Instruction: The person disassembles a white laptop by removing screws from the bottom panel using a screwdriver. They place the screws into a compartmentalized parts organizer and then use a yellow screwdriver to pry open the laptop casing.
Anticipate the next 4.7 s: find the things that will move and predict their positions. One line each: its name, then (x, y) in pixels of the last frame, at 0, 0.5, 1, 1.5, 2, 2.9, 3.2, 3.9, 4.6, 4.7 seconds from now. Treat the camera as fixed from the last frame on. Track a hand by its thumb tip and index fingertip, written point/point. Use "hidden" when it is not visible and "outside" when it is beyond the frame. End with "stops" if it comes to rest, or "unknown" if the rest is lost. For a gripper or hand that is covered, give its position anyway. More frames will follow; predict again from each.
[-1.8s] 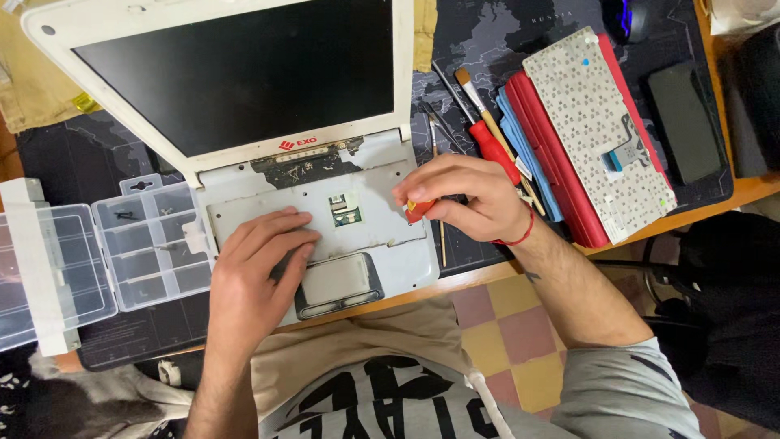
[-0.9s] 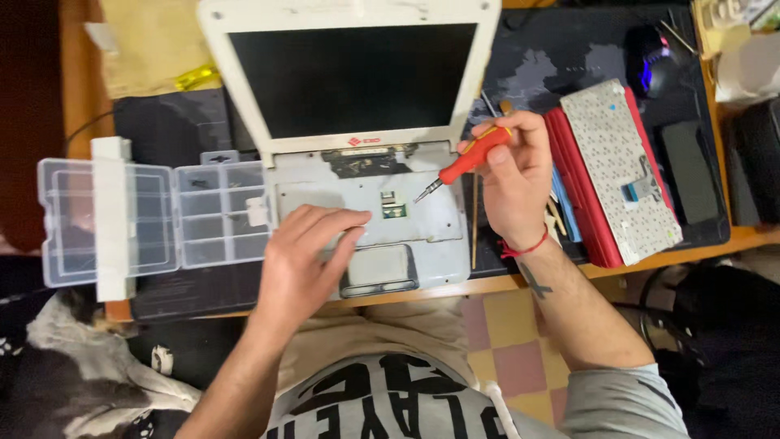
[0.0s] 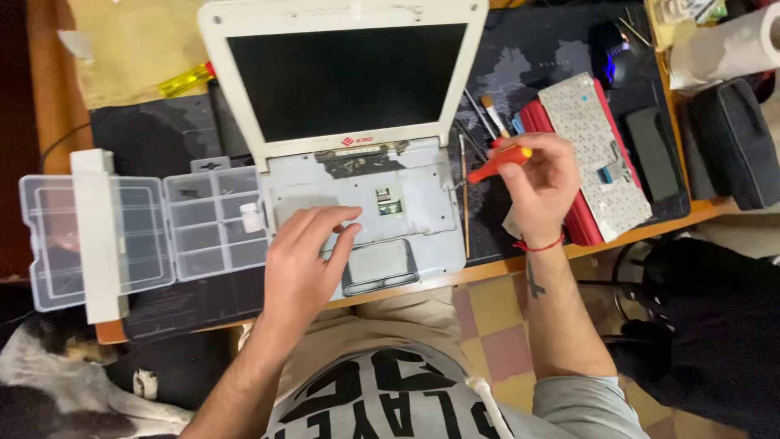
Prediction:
short red and yellow screwdriver: (494, 166) (492, 163) (490, 159) (483, 160) (484, 157) (431, 158) (436, 165) (440, 174) (431, 164) (430, 158)
left hand: (355, 225)/(360, 216) (382, 224)/(392, 217) (400, 216)/(406, 201) (401, 221)/(410, 207) (399, 219)/(407, 202) (362, 220)/(366, 213) (238, 227)/(245, 211) (207, 213)/(211, 211) (202, 227)/(226, 207) (212, 233)/(239, 214)
right hand: (504, 162)/(526, 142) (502, 160)/(518, 142) (513, 150)/(522, 134) (485, 155)/(505, 137) (502, 148)/(517, 130) (456, 141)/(462, 119) (454, 156)/(464, 131) (458, 172)/(473, 144) (445, 170)/(469, 146) (444, 169)/(468, 143)

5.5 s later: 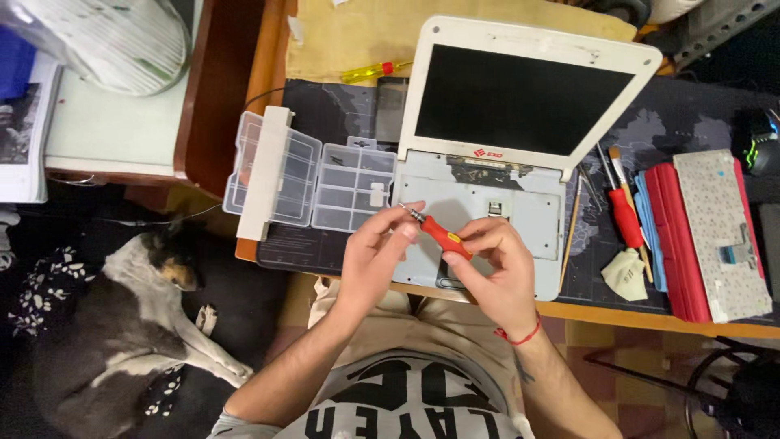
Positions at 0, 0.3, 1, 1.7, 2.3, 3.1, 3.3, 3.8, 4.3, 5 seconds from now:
short red and yellow screwdriver: (441, 235) (446, 238) (507, 227) (514, 216) (510, 228) (507, 231) (504, 229) (501, 227) (501, 226) (374, 209)
left hand: (411, 226)/(419, 214) (378, 207)/(383, 203) (386, 199)/(379, 201) (378, 188)/(373, 183) (373, 204)/(366, 199) (372, 190)/(373, 188) (372, 188)/(376, 196) (375, 188)/(382, 198) (384, 187)/(383, 187) (382, 212)/(376, 197)
right hand: (446, 255)/(469, 250) (450, 252)/(457, 226) (510, 237)/(519, 221) (521, 225)/(522, 201) (514, 237)/(516, 217) (510, 239)/(513, 222) (507, 237)/(510, 219) (504, 236)/(508, 219) (505, 234)/(508, 218) (428, 245)/(431, 237)

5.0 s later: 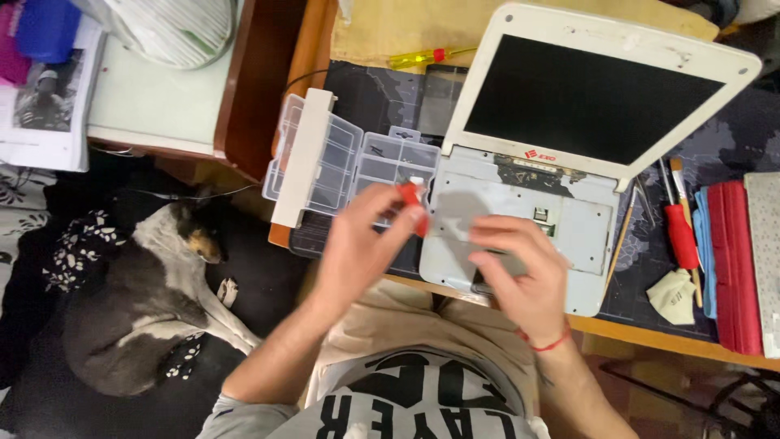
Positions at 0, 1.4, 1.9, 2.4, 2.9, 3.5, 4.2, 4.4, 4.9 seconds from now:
white laptop: (536, 165) (536, 165) (537, 165) (544, 167) (553, 173) (541, 168) stops
short red and yellow screwdriver: (413, 207) (377, 188) (382, 183) stops
left hand: (425, 212)/(420, 196) (417, 194)/(402, 175) (480, 292)/(510, 251) (484, 291)/(515, 253) (554, 321)/(579, 277) (566, 301)/(583, 270) stops
right hand: (469, 251)/(473, 243) (568, 297)/(586, 258) (556, 303)/(573, 273) (561, 304)/(577, 278) (583, 319)/(619, 280) (590, 311)/(603, 295) (591, 309)/(601, 294) (590, 310)/(605, 295) (610, 303)/(629, 290)

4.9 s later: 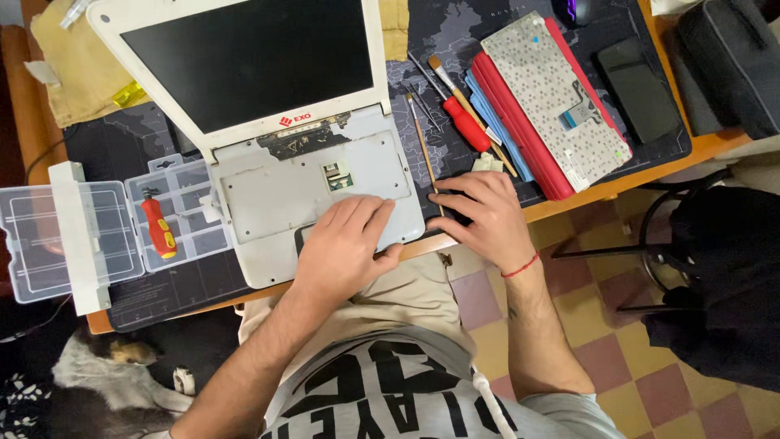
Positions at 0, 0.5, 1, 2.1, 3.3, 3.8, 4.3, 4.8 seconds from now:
left hand: (396, 240)/(390, 203) (366, 233)/(359, 202) (303, 242)/(294, 222) (264, 245)/(286, 238) (242, 246)/(265, 244) (252, 250)/(267, 246) (248, 248)/(263, 251) (251, 251)/(265, 253)
right hand: (425, 220)/(435, 200) (409, 236)/(408, 191) (380, 228)/(379, 198) (384, 231)/(374, 198) (373, 145)/(367, 135) (309, 178)/(299, 146) (290, 183)/(282, 158) (261, 187)/(259, 170)

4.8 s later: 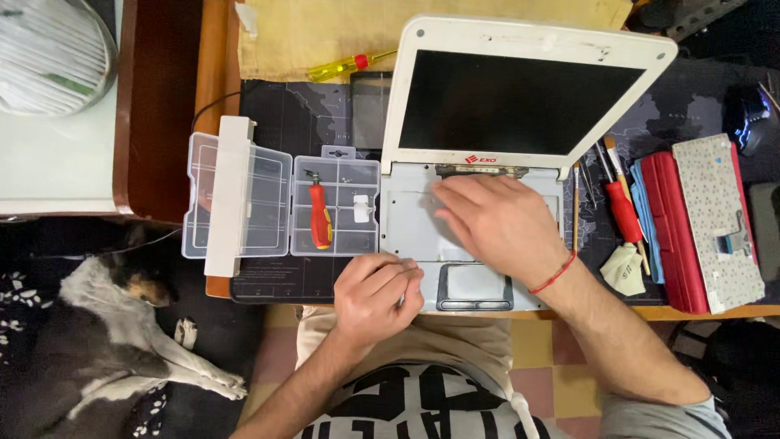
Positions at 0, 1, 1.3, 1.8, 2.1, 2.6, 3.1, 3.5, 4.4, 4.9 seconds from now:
white laptop: (480, 168) (480, 172) (484, 173) (494, 184) (496, 195) (497, 194) (492, 192) (487, 193) (494, 197) (513, 202)
left hand: (419, 276)/(420, 278) (421, 309)/(425, 282) (427, 311)/(429, 281) (436, 328)/(440, 297) (442, 341)/(442, 306) (449, 331)/(437, 279) (453, 330)/(434, 269) (439, 336)/(416, 284) (435, 332)/(417, 287) (427, 334)/(405, 293)
right hand: (440, 213)/(437, 193) (526, 310)/(532, 273) (531, 314)/(540, 282) (549, 333)/(556, 299) (562, 353)/(568, 312) (582, 345)/(583, 295) (589, 336)/(587, 286) (591, 337)/(588, 294) (696, 277)/(689, 267) (638, 353)/(622, 306)

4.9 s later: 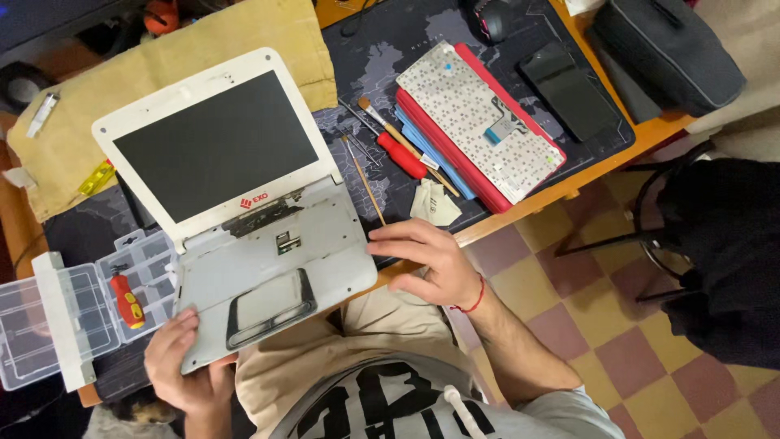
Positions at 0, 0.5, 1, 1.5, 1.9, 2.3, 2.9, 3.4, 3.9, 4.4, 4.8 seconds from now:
white laptop: (258, 209) (262, 203) (265, 179) stops
yellow screwdriver: (97, 178) (97, 178) (97, 178) (97, 178) (141, 143) (125, 148) (210, 337) (276, 350) (368, 298) (396, 286) (392, 286)
left hand: (234, 359)/(186, 336) (265, 343)/(247, 326) (246, 330)/(232, 300) (72, 249)/(57, 235) (124, 160)/(129, 154) (109, 171)/(123, 170) (206, 373)/(223, 354) (288, 379)/(312, 370) (270, 329)/(274, 359) (259, 332)/(229, 297) (259, 327)/(236, 305)
right hand: (390, 286)/(371, 250) (379, 288)/(364, 261) (377, 277)/(362, 249) (350, 244)/(346, 226) (362, 226)/(358, 219) (377, 221)/(362, 218) (269, 319)/(257, 314) (264, 328)/(252, 322) (343, 284)/(337, 264) (374, 273)/(364, 250) (370, 273)/(361, 252)

